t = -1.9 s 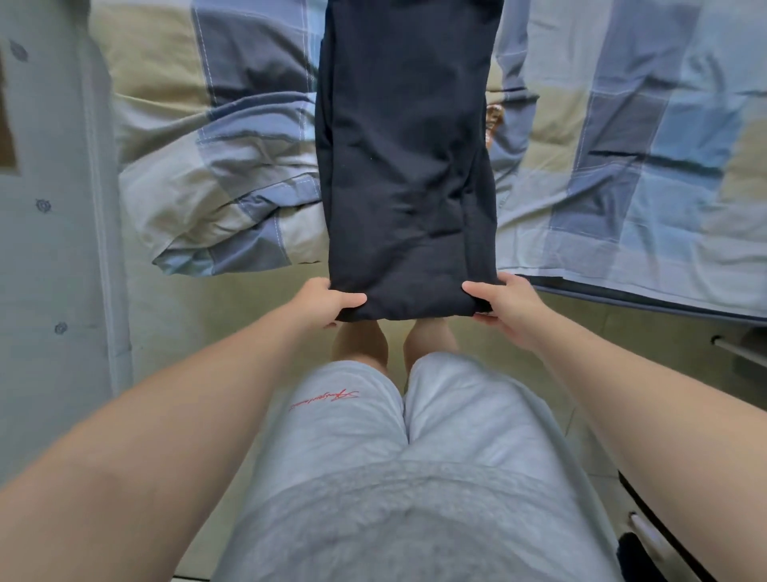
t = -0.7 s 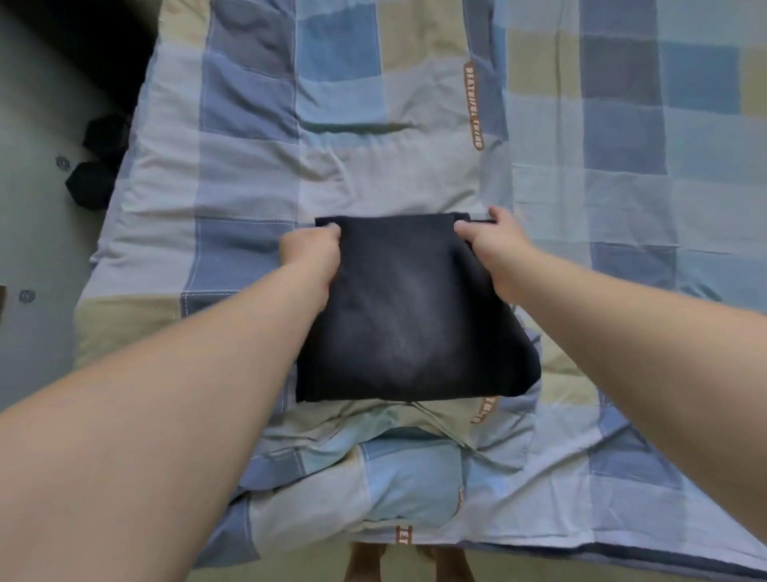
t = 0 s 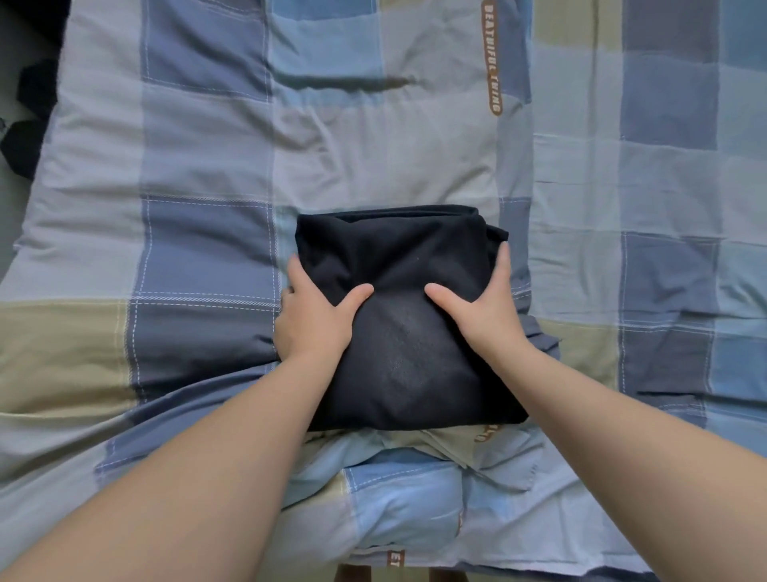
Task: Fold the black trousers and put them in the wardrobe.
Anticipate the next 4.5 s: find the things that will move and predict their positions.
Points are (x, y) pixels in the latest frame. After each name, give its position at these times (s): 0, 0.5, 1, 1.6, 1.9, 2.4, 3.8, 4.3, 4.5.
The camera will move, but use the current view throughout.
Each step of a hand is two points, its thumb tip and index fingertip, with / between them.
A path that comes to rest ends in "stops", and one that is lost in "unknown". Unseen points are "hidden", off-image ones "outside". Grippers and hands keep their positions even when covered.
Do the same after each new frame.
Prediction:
black trousers: (403, 319) (410, 361) (412, 556) outside outside hidden hidden outside outside
left hand: (365, 283)/(289, 255) (365, 314)/(319, 307) (339, 571)/(311, 547) outside unknown
right hand: (428, 282)/(501, 237) (464, 342)/(460, 332) outside unknown

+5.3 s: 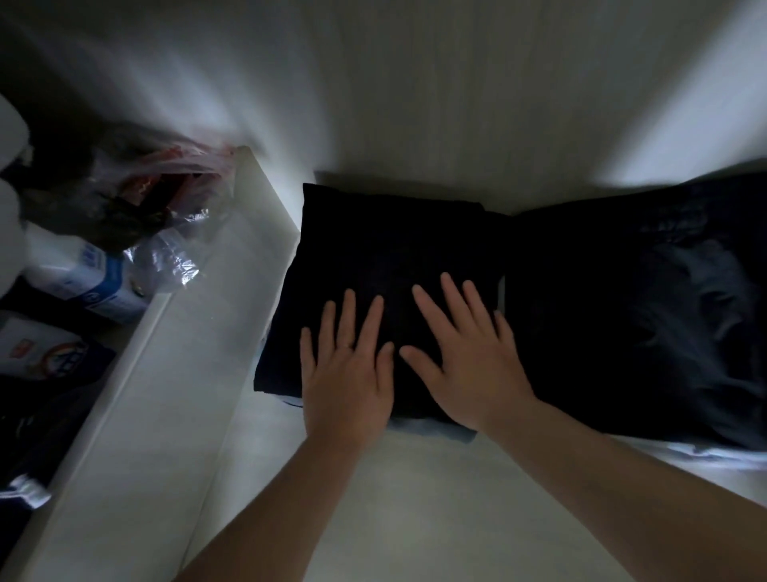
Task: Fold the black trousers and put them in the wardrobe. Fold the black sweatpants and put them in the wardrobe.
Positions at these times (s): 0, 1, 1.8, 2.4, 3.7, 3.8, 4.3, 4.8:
black trousers: (389, 294) (376, 266) (376, 266) (376, 266) hidden hidden hidden hidden
left hand: (384, 342)/(374, 298) outside unknown
right hand: (404, 340)/(418, 279) outside unknown

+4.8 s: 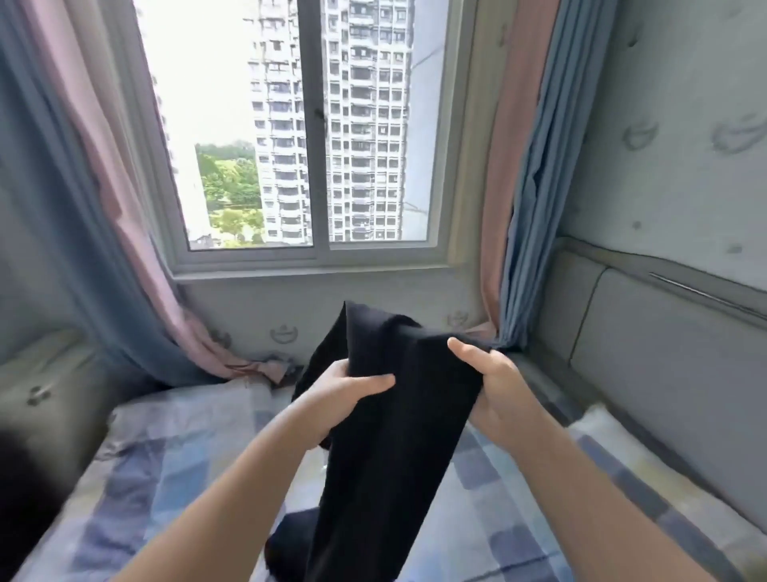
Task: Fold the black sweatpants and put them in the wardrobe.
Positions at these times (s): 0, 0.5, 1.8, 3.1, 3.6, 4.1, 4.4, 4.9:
black sweatpants with white drawstring: (383, 438) (431, 564) (531, 541) (558, 517) (542, 538) (558, 541) (571, 553) (569, 560)
left hand: (396, 380)/(398, 371) (383, 550)/(374, 541) (511, 525)/(499, 511) (548, 548)/(555, 552) (492, 488)/(496, 487) (499, 463)/(493, 469) (536, 544)/(533, 539) (509, 469)/(519, 470)
right hand: (446, 344)/(430, 347) (462, 499)/(438, 514) (509, 509)/(486, 483) (544, 424)/(530, 419) (535, 531)/(516, 519) (518, 514)/(516, 518) (520, 465)/(511, 469) outside

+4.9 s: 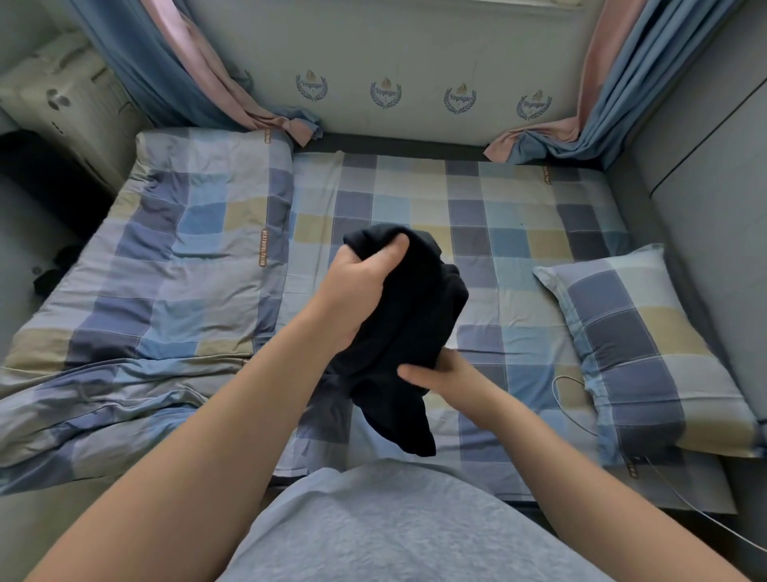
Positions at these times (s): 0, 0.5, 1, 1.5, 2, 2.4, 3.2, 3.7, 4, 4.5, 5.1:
black sweatpants with white drawstring: (398, 334) (420, 372) (397, 356) (428, 364) (380, 368) (378, 378) (398, 372) (406, 350) (406, 363) (368, 370) (396, 389)
left hand: (407, 235)/(418, 238) (425, 354)/(425, 325) (382, 279)/(390, 288) (406, 323)/(405, 309) (359, 280)/(368, 290) (380, 287)/(386, 303) (400, 349)/(381, 320) (404, 332)/(388, 325) (397, 331)/(392, 323) (362, 296)/(379, 284) (376, 340)/(372, 329)
right hand: (394, 361)/(393, 347) (438, 282)/(419, 288) (397, 360)/(423, 293) (447, 294)/(434, 292) (386, 365)/(397, 304) (401, 336)/(396, 326) (430, 321)/(422, 325) (454, 292)/(445, 295) (439, 284)/(439, 291) (396, 343)/(399, 310) (402, 326)/(410, 338)

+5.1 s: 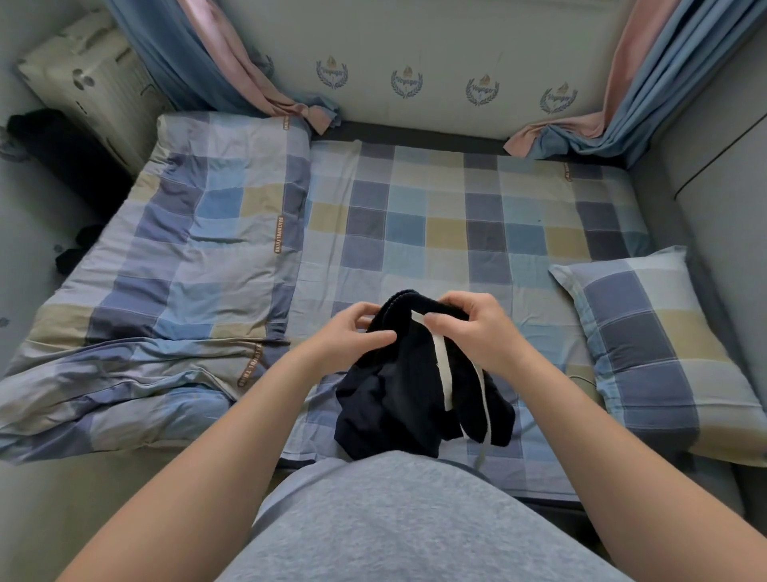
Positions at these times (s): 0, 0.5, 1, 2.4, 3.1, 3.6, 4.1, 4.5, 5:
black sweatpants with white drawstring: (413, 378) (410, 378) (394, 379) (383, 284) outside outside outside hidden hidden
left hand: (395, 329)/(390, 317) (389, 305)/(393, 318) (340, 308)/(359, 302) (276, 176)/(265, 183) unknown
right hand: (423, 315)/(430, 328) (438, 341)/(436, 314) (454, 347)/(439, 338) (523, 168)/(535, 172) unknown

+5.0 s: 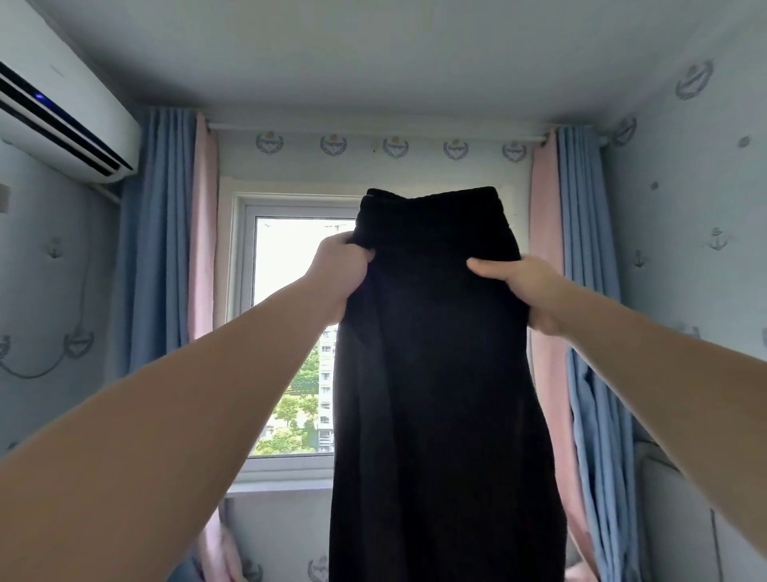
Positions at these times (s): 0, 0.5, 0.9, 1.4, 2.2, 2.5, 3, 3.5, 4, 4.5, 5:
black sweatpants with white drawstring: (441, 396) (372, 397) (318, 471) outside outside outside outside outside outside outside hidden
left hand: (368, 258)/(385, 252) (224, 175)/(251, 214) unknown
right hand: (463, 268)/(465, 268) (387, 193)/(400, 209) unknown

